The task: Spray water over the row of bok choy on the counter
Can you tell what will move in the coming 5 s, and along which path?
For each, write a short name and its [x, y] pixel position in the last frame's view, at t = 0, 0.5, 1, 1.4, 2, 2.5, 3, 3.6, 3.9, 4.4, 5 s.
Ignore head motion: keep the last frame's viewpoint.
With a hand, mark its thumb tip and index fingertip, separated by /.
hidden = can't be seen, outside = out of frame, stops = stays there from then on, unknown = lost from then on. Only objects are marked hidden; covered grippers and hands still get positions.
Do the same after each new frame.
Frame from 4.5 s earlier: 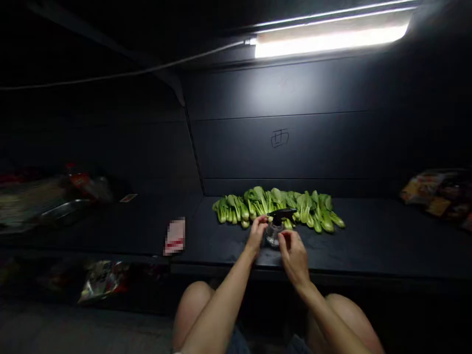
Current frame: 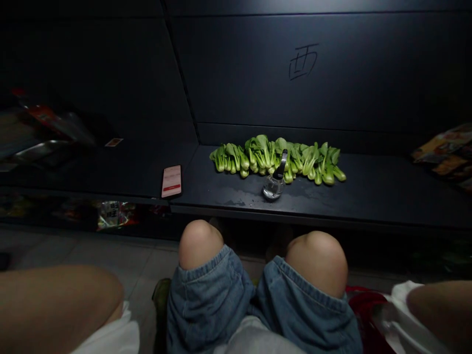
clear spray bottle with black trigger head: [275, 181] [275, 181] [275, 181] [273, 183] [276, 185] [269, 188] [265, 190] [258, 190] [254, 190] [247, 190] [254, 189]

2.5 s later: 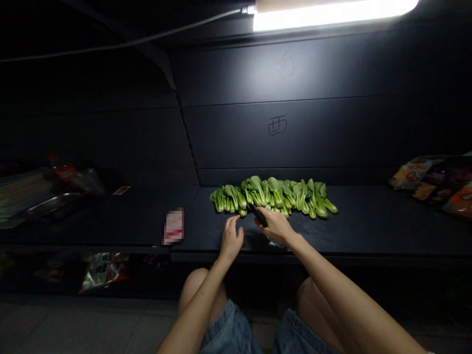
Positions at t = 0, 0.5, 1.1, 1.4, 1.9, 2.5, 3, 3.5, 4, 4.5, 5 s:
clear spray bottle with black trigger head: [268, 225] [264, 227] [258, 228] [254, 228] [247, 229] [254, 228] [251, 227] [244, 227] [262, 223] [275, 222] [280, 224]
left hand: [239, 227]/[241, 216] [229, 219]/[231, 210] [226, 217]/[225, 207] [226, 216]/[225, 206] [227, 215]/[226, 204] [227, 213]/[226, 203] [226, 212]/[226, 202] [226, 214]/[224, 204] [232, 209]/[232, 199] [242, 209]/[242, 199] [251, 211]/[250, 198]
right hand: [256, 219]/[255, 211] [252, 222]/[253, 218] [244, 221]/[246, 217] [241, 221]/[243, 217] [236, 221]/[237, 218] [241, 220]/[243, 217] [238, 220]/[240, 216] [231, 220]/[234, 217] [250, 214]/[252, 212] [263, 212]/[264, 211] [268, 213]/[269, 213]

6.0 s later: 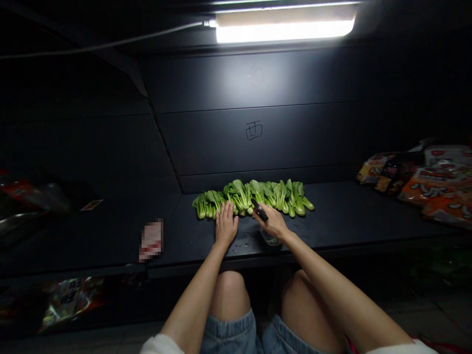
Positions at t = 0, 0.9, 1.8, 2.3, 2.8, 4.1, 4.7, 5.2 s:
clear spray bottle with black trigger head: [267, 224] [282, 223] [289, 224] [291, 222] [298, 222] [315, 223] [290, 222] [284, 222]
left hand: [236, 216]/[232, 202] [248, 212]/[248, 200] [252, 213]/[253, 201] [255, 212]/[256, 201] [258, 212]/[259, 202] [262, 213]/[263, 202] [253, 212]/[253, 201] [246, 213]/[246, 203]
right hand: [254, 213]/[254, 210] [268, 213]/[269, 209] [274, 213]/[274, 209] [277, 212]/[278, 208] [284, 211]/[284, 209] [301, 206]/[303, 207] [277, 211]/[278, 208] [271, 211]/[272, 208]

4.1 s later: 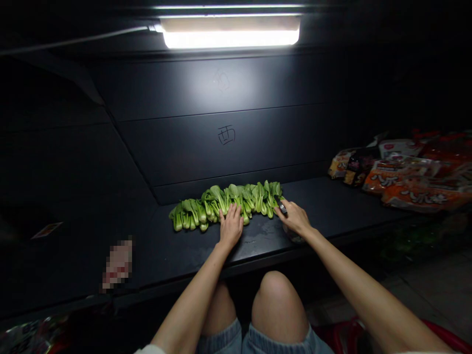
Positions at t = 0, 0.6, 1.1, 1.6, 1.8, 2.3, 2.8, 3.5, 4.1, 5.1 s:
clear spray bottle with black trigger head: [291, 222] [267, 224] [261, 226] [258, 224] [257, 225] [254, 225] [251, 227] [246, 229] stops
left hand: [241, 218]/[242, 206] [232, 218]/[232, 207] [225, 220]/[225, 209] [223, 221]/[223, 209] [222, 221]/[223, 210] [221, 221]/[221, 208] [214, 222]/[210, 208] [209, 222]/[208, 209] [207, 216]/[204, 206] [205, 219]/[207, 213]
right hand: [277, 207]/[279, 208] [254, 215]/[256, 211] [248, 216]/[250, 212] [245, 215]/[246, 211] [244, 215]/[246, 212] [240, 216]/[241, 213] [238, 220]/[238, 215] [232, 222]/[233, 217] stops

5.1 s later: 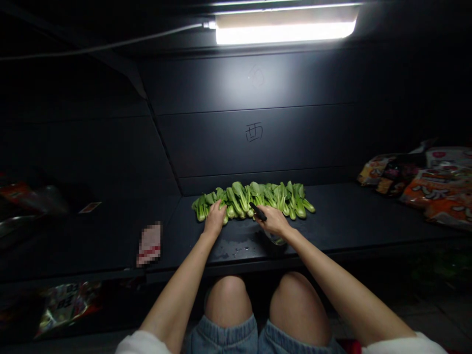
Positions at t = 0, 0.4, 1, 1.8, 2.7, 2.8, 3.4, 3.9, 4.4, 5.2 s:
clear spray bottle with black trigger head: [269, 225] [268, 226] [270, 226] [268, 227] [260, 228] [261, 228] [260, 228] [252, 231] [242, 232] [233, 233]
left hand: [225, 213]/[228, 207] [223, 218]/[231, 209] [241, 215]/[244, 200] [232, 213]/[231, 201] [221, 211]/[219, 205] [220, 208]/[220, 204] [219, 212]/[216, 204] [206, 219]/[203, 212] [202, 219]/[202, 212] [202, 220]/[203, 212]
right hand: [255, 216]/[256, 212] [255, 217]/[255, 214] [256, 217]/[256, 213] [254, 219]/[253, 214] [245, 221]/[246, 218] [246, 220]/[246, 218] [246, 221]/[245, 217] [238, 225]/[238, 219] [228, 228]/[228, 222] [220, 229]/[221, 223]

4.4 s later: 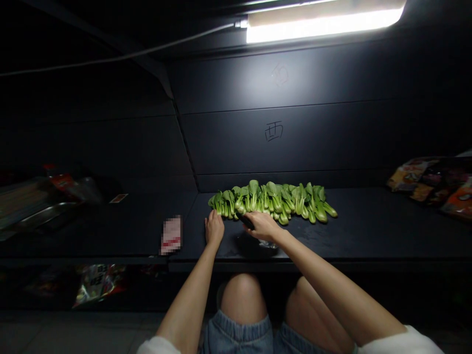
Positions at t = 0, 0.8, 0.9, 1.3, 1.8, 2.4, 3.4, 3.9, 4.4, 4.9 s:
clear spray bottle with black trigger head: [259, 231] [250, 231] [250, 231] [252, 231] [261, 230] [283, 228] [305, 228] stops
left hand: [218, 215]/[218, 209] [218, 216]/[219, 208] [218, 216]/[219, 209] [218, 216]/[219, 209] [221, 216]/[219, 207] [249, 213]/[249, 201] [276, 210]/[276, 201] [271, 213]/[278, 204] [271, 204]/[266, 204] [270, 209]/[270, 200]
right hand: [246, 226]/[245, 220] [238, 226]/[238, 221] [239, 226]/[240, 220] [238, 224]/[240, 220] [247, 222]/[249, 217] [268, 217]/[269, 215] [290, 216]/[290, 213] stops

